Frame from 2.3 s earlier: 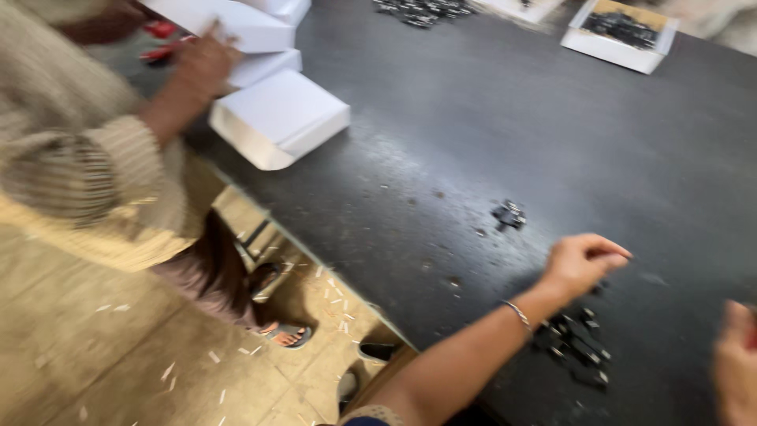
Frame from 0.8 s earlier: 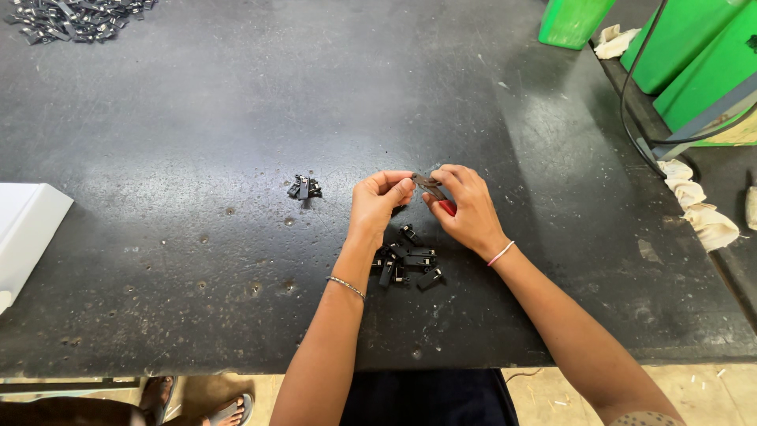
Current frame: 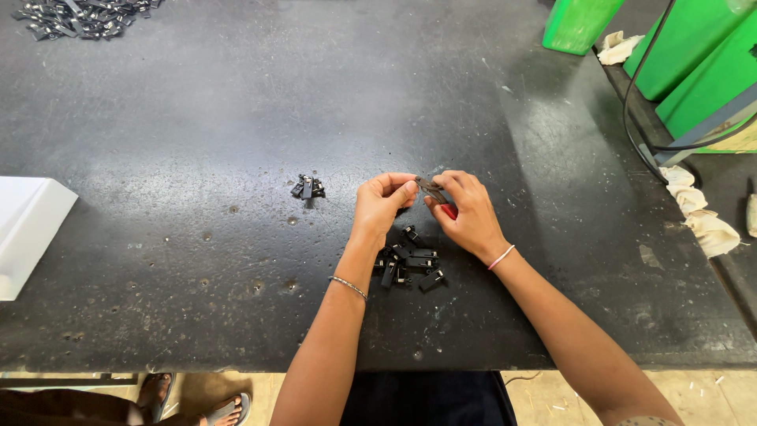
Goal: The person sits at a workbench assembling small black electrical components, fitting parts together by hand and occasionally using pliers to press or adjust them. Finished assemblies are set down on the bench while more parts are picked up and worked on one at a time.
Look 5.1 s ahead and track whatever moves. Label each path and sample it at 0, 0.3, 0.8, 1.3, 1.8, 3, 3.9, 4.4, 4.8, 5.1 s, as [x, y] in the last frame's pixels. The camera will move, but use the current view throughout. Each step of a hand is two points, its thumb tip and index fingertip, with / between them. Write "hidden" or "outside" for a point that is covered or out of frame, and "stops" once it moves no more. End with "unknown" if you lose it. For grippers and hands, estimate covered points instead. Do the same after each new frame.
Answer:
red-handled pliers: [440, 200] [439, 200] [441, 203] [441, 203] [453, 190] [540, 186] stops
black rectangular component: [402, 212] [402, 212] [402, 212] [402, 212] [402, 212] [402, 212] [412, 194] [424, 194] stops
tiny black pin: [418, 179] [417, 179] [418, 181] [416, 180] [416, 183] [434, 185] [439, 185] [437, 186] [436, 187] hidden
right hand: [429, 201]/[436, 181] [429, 201]/[437, 183] [433, 204]/[438, 190] [433, 204]/[440, 195] [440, 193]/[444, 191] [446, 186]/[442, 182] [445, 189]/[443, 182] stops

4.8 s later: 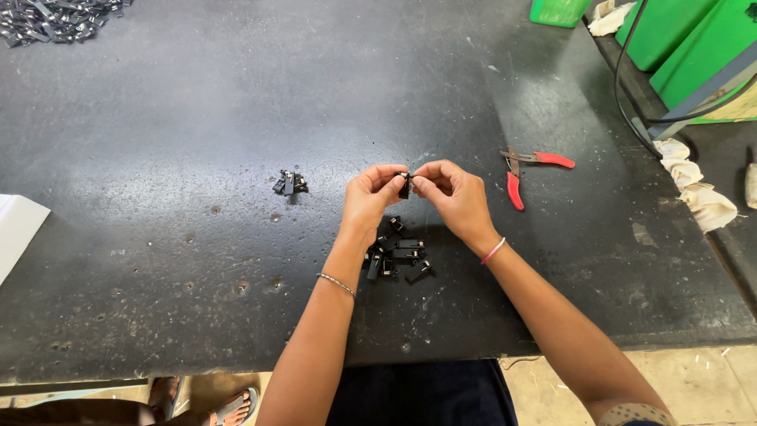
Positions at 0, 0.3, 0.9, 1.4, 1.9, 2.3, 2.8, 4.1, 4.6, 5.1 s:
black rectangular component: [405, 186] [406, 188] [409, 187] [404, 192] [406, 188] [403, 189] [391, 184] [309, 182] stops
black rectangular component: [399, 226] [399, 226] [399, 226] [399, 226] [399, 226] [399, 226] [399, 226] [399, 226] [402, 234] [419, 185]
left hand: [402, 180]/[404, 170] [404, 180]/[405, 172] [407, 181]/[408, 172] [402, 183]/[404, 176] [402, 181]/[405, 173] [396, 177]/[397, 176] [374, 172]/[374, 172] [377, 176]/[378, 170] [382, 179]/[383, 174] [399, 172]/[411, 172]
right hand: [419, 181]/[417, 176] [419, 183]/[421, 175] [420, 177]/[417, 175] [417, 189]/[419, 180] [419, 182]/[418, 183] [418, 184]/[417, 183] [412, 183]/[414, 176] [402, 222]/[397, 218] [411, 231]/[398, 227] [430, 177]/[426, 166]

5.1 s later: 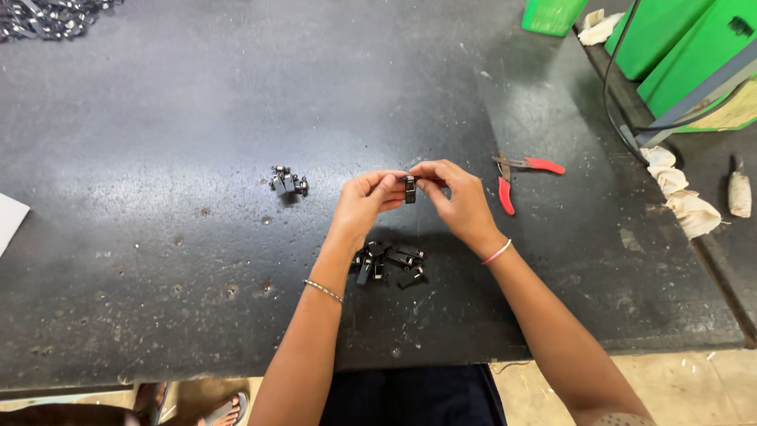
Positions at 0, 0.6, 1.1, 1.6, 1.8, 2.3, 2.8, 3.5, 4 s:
red-handled pliers: [517, 173] [517, 173] [517, 173] [517, 173] [517, 173] [517, 173] [517, 173] [532, 161] [535, 150]
black rectangular component: [410, 189] [414, 188] [404, 191] [393, 204] [386, 199] [369, 201] [372, 206] [376, 211] [376, 211]
tiny black pin: hidden hidden hidden hidden hidden [412, 170] [410, 180] [385, 168] [387, 170]
left hand: [391, 176]/[403, 176] [403, 185]/[406, 175] [399, 190]/[398, 179] [392, 190]/[396, 187] [384, 187]/[389, 182] [366, 185]/[369, 182] [405, 182]/[408, 175] [381, 169]/[383, 167] [384, 171]/[385, 168]
right hand: [421, 182]/[417, 171] [417, 187]/[407, 176] [414, 185]/[409, 177] [404, 196]/[404, 185] [400, 192]/[401, 185] [422, 171]/[418, 170] [418, 184]/[409, 187] [509, 172]/[521, 166] [544, 145]/[554, 141]

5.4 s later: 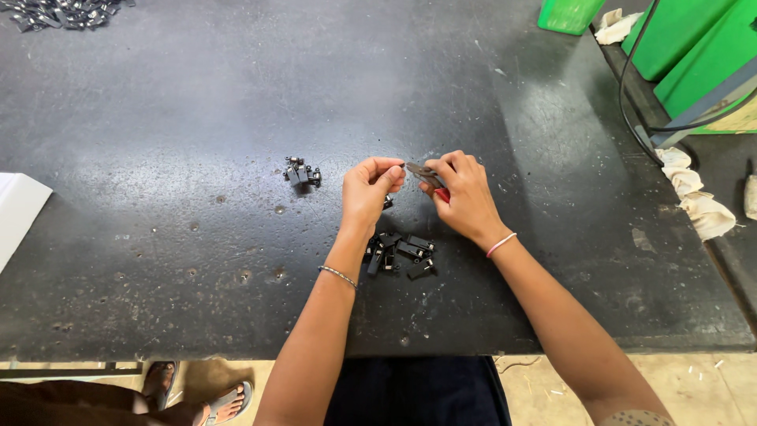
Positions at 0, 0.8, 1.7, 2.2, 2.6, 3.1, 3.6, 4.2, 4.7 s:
red-handled pliers: [432, 181] [419, 182] [419, 185] [419, 185] [418, 187] [446, 168] [503, 179] stops
tiny black pin: [402, 164] [405, 167] [404, 169] [405, 168] [402, 168] [402, 169] [409, 175] [436, 157] [423, 173]
left hand: [398, 168]/[400, 162] [400, 171]/[403, 168] [400, 172]/[402, 169] [401, 173]/[403, 171] [400, 174]/[403, 170] [397, 173]/[400, 168] [403, 178]/[401, 164] [371, 181]/[366, 171] [398, 183]/[395, 174]
right hand: [426, 187]/[428, 165] [416, 190]/[418, 167] [414, 193]/[417, 172] [417, 194]/[420, 176] [416, 193]/[425, 182] [437, 176]/[450, 158] [430, 178]/[427, 165] [443, 163]/[439, 158] [428, 176]/[427, 170]

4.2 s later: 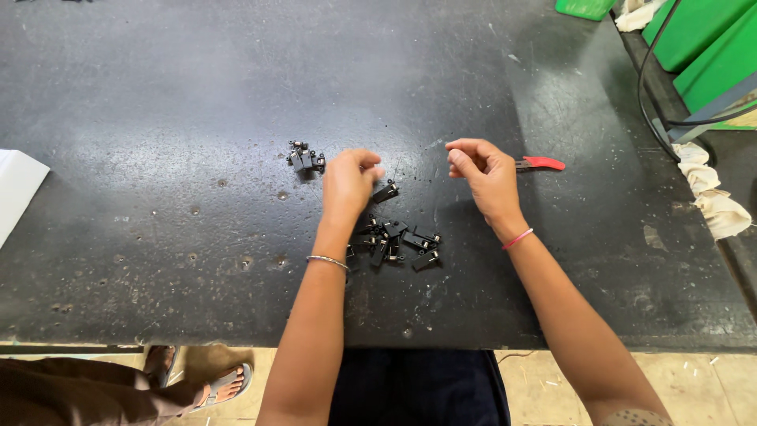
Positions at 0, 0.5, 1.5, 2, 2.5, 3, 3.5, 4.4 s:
black rectangular component: [386, 193] [399, 178] [422, 171] [420, 174] [422, 178] [424, 172] [416, 176] [416, 172]
tiny black pin: [447, 146] [433, 162] [428, 162] hidden hidden hidden hidden hidden
left hand: [378, 169]/[374, 158] [406, 172]/[404, 162] [417, 162]/[419, 157] [418, 165]/[420, 159] [419, 167]/[422, 164] [423, 165]/[424, 159] [417, 166]/[419, 162] [414, 159]/[412, 160]
right hand: [454, 152]/[450, 147] [439, 165]/[437, 159] [437, 165]/[435, 161] [436, 165]/[434, 162] [433, 174]/[437, 164] [439, 164]/[436, 161] [433, 174]/[436, 167] [435, 167]/[433, 166]

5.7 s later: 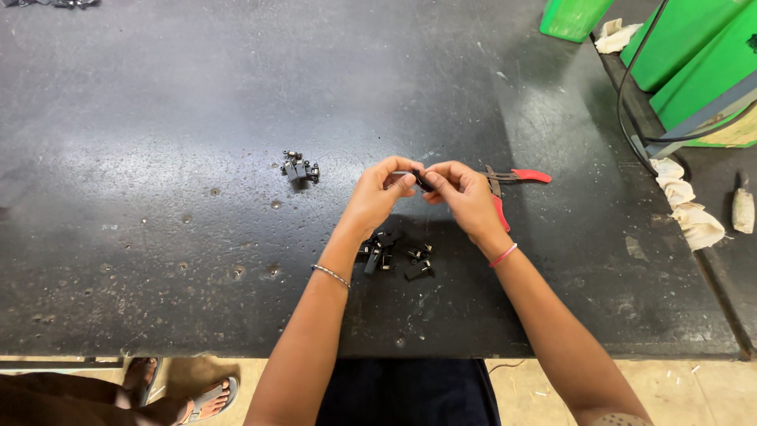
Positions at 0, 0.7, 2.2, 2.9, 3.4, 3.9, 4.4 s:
red-handled pliers: [506, 186] [506, 186] [506, 186] [504, 192] [528, 146] [534, 154] [522, 150]
black rectangular component: [421, 181] [417, 187] [387, 181] [386, 178] [381, 178] [392, 180] [391, 181]
tiny black pin: hidden hidden [429, 167] [413, 166] [410, 164] [419, 169] [420, 170]
left hand: [413, 176]/[420, 171] [413, 183]/[414, 172] [396, 162]/[399, 159] [411, 169]/[410, 165] [408, 170]/[408, 164] [416, 174]/[417, 170] [417, 176]/[418, 168]
right hand: [433, 174]/[425, 175] [428, 178]/[426, 175] [442, 169]/[432, 170] [479, 183]/[499, 173] [531, 154]/[539, 150] [537, 152]/[538, 150] [507, 151]/[499, 150]

